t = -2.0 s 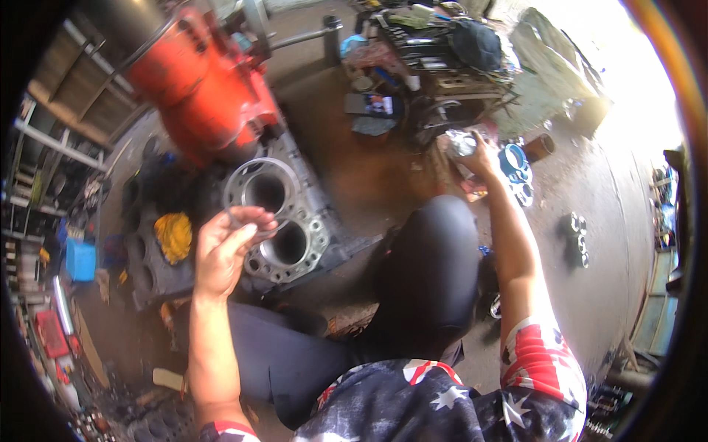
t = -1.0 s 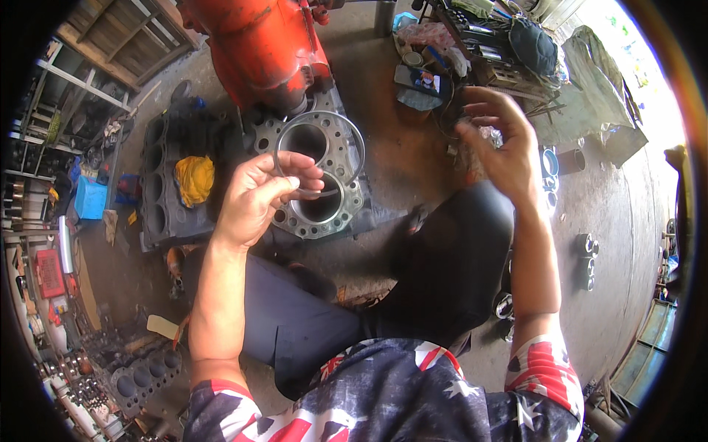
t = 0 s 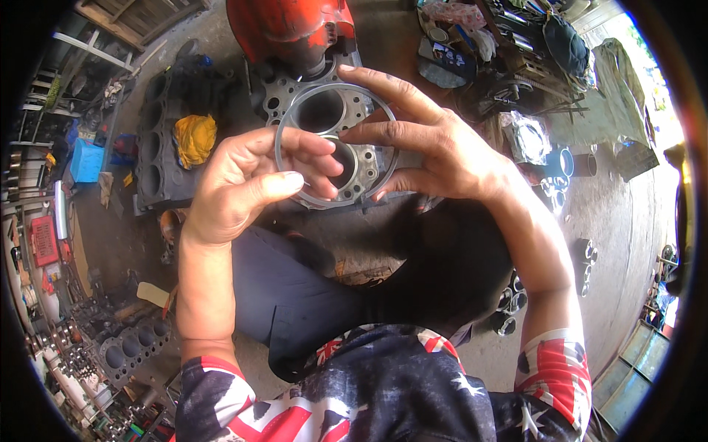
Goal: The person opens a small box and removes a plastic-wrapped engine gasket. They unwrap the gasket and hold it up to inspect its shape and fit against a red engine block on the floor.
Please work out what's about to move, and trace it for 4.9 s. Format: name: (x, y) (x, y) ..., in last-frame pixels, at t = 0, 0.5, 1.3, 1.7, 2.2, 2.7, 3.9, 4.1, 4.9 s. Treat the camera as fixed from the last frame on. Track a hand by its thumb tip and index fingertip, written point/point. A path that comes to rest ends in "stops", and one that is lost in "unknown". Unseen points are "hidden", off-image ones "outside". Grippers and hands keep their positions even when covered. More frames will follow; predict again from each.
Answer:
metal piston ring: (337, 145) (333, 149) (362, 156) (357, 161) (355, 162) (354, 172) (341, 131) (336, 126) (327, 138)
left hand: (290, 178)/(323, 145) (285, 184)/(323, 149) (327, 168)/(339, 168) (323, 171)/(336, 170) (327, 167)/(340, 144) (337, 180)/(343, 165) (341, 196)/(332, 138) (338, 207)/(330, 136) (342, 219)/(320, 118)
right hand: (382, 200)/(349, 135) (383, 211)/(350, 141) (391, 106)/(424, 166) (392, 108)/(423, 170) (368, 155)/(381, 194) (367, 170)/(385, 191) (378, 177)/(378, 139) (381, 182)/(378, 139) (377, 190)/(365, 147)

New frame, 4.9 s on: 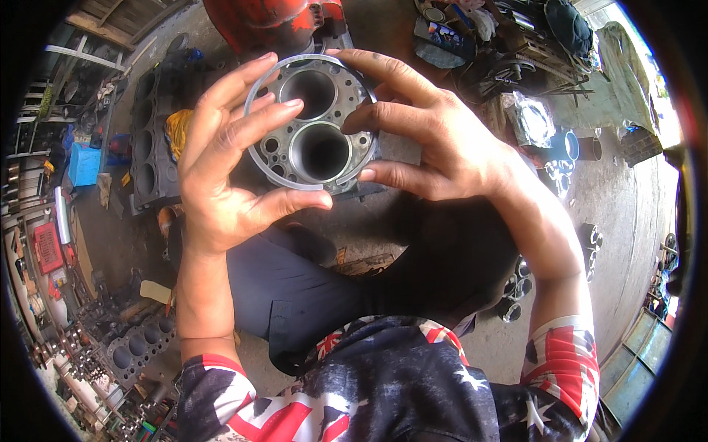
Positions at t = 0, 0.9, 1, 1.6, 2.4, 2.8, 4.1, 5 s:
metal piston ring: (311, 122) (311, 122) (311, 121) (314, 122) (311, 126) (312, 124) (355, 190) (352, 188)
left hand: (331, 211)/(299, 100) (330, 205)/(293, 105) (330, 204)/(293, 105) (331, 197)/(292, 96) (327, 215)/(282, 93) (326, 214)/(282, 87) (303, 160)/(318, 161) (283, 173)/(314, 169)
right hand: (370, 177)/(355, 129) (369, 179)/(356, 131) (369, 178)/(357, 131) (374, 180)/(352, 130) (368, 175)/(348, 132) (368, 183)/(345, 126) (375, 117)/(434, 184) (366, 118)/(426, 185)

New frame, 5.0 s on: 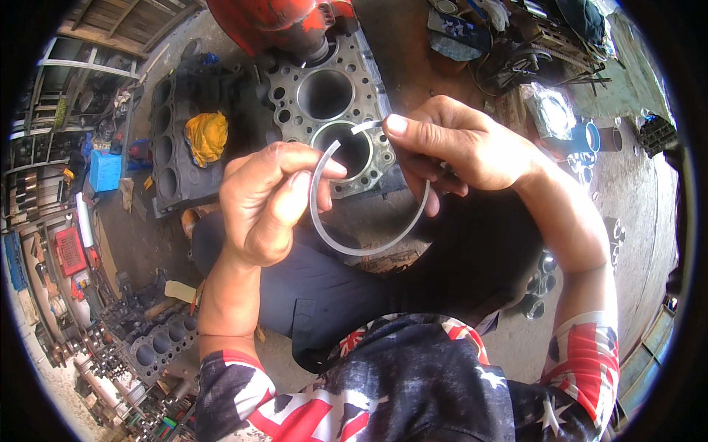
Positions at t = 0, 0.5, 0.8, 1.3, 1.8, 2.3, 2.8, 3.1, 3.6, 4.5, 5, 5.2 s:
metal piston ring: (370, 188) (364, 177) (361, 158) (352, 165) (367, 179) (364, 162) (376, 162) (376, 164) (375, 117) (363, 95) (585, 48) (596, 120)
left hand: (299, 174)/(331, 170) (303, 173)/(327, 161) (314, 154)/(314, 165) (344, 155)/(333, 146) (327, 165)/(345, 132) (368, 181)/(351, 112) (377, 183)/(353, 109) (377, 181)/(352, 109) (368, 170)/(362, 153) (377, 165)/(370, 150) (195, 152)/(183, 128) (200, 221)/(188, 203)
right hand: (381, 116)/(446, 183) (378, 113)/(434, 179) (379, 127)/(408, 166) (373, 162)/(404, 172) (374, 127)/(399, 163) (359, 104)/(352, 148) (355, 105)/(340, 137) (355, 108)/(340, 139) (375, 71)/(341, 81) (377, 167)/(343, 49) (589, 65)/(580, 16) (584, 129)/(611, 115)

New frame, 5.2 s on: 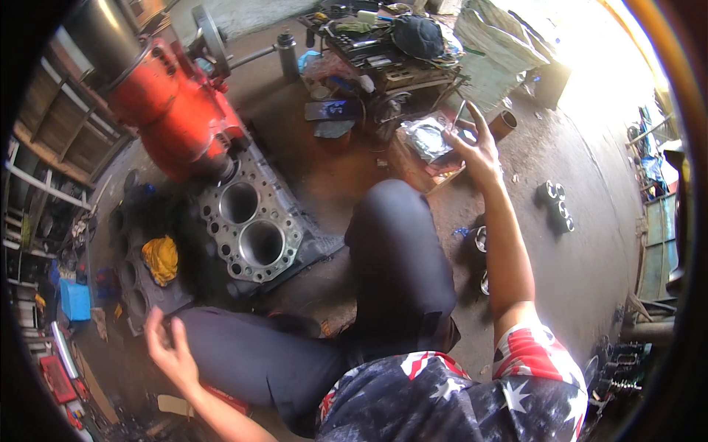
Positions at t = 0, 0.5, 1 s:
metal piston ring: (457, 119) (424, 137) (427, 141)
left hand: (170, 323)/(158, 310) (183, 324)/(168, 316) (180, 340)/(164, 323)
right hand: (444, 134)/(469, 105) (413, 150)/(431, 135) (471, 145)/(478, 153)

